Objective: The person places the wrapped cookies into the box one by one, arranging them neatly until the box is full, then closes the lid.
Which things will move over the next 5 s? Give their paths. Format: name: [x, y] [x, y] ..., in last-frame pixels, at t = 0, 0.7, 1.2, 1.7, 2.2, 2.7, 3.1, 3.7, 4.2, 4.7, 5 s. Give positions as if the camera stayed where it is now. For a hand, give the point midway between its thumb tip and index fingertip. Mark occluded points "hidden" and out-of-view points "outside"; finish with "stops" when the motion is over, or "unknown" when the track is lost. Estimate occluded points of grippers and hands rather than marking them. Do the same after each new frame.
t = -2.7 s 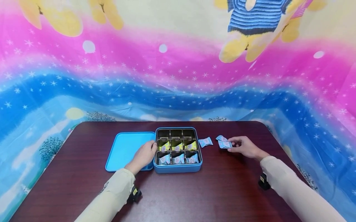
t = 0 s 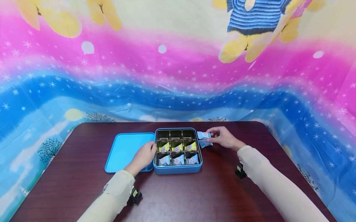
light blue wrapped cookie: [204, 135] [200, 134] [196, 133] [193, 133] [191, 134] [190, 134] stops
right hand: [208, 138] [204, 135] [200, 135] [196, 134] [195, 134] [194, 134] [193, 134] [191, 135] stops

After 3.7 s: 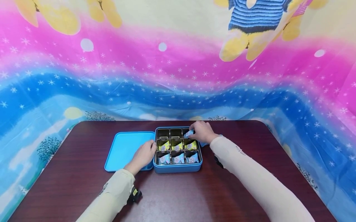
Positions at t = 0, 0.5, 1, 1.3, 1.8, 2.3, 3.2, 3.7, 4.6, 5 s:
right hand: [191, 134] [189, 135] [189, 134] [188, 134] [191, 132] [194, 130] [201, 132] [205, 134] [209, 141] [209, 142]

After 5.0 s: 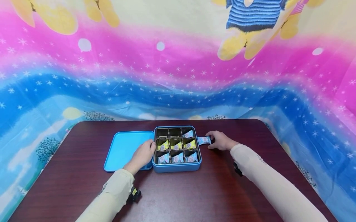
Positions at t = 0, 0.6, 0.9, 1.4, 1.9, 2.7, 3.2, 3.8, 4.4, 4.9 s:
light blue wrapped cookie: [204, 141] [203, 141] [203, 142] [204, 142] [205, 142] [205, 137] [206, 133] [204, 129] [200, 127] [196, 126]
right hand: [209, 141] [208, 142] [207, 143] [208, 144] [208, 143] [209, 139] [210, 135] [208, 131] [204, 129] [201, 127]

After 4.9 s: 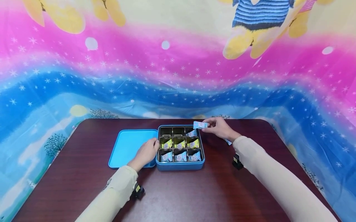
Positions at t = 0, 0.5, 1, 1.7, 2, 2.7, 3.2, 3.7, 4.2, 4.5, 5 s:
light blue wrapped cookie: [200, 125] [195, 126] [192, 128] [187, 130] [185, 131] [182, 131] [180, 133] stops
right hand: [205, 127] [199, 128] [195, 129] [190, 130] [188, 130] [185, 131] [182, 133] [180, 132] [185, 129] [187, 127] [194, 127]

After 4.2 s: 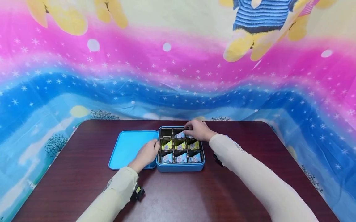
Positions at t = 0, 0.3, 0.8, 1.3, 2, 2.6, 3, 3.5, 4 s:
right hand: [185, 130] [188, 129] [194, 128] [201, 129] [209, 131] [218, 133] [224, 135] [231, 142] [231, 142]

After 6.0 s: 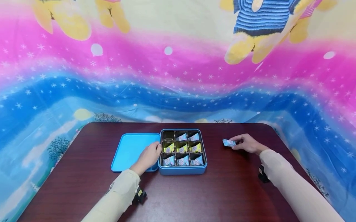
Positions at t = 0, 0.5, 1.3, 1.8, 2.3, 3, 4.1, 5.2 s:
light blue wrapped cookie: [229, 143] [226, 141] [221, 138] [217, 135] [212, 134] [204, 133] [192, 134] [181, 134]
right hand: [233, 144] [230, 142] [225, 139] [220, 137] [215, 135] [207, 134] [195, 134] [184, 134]

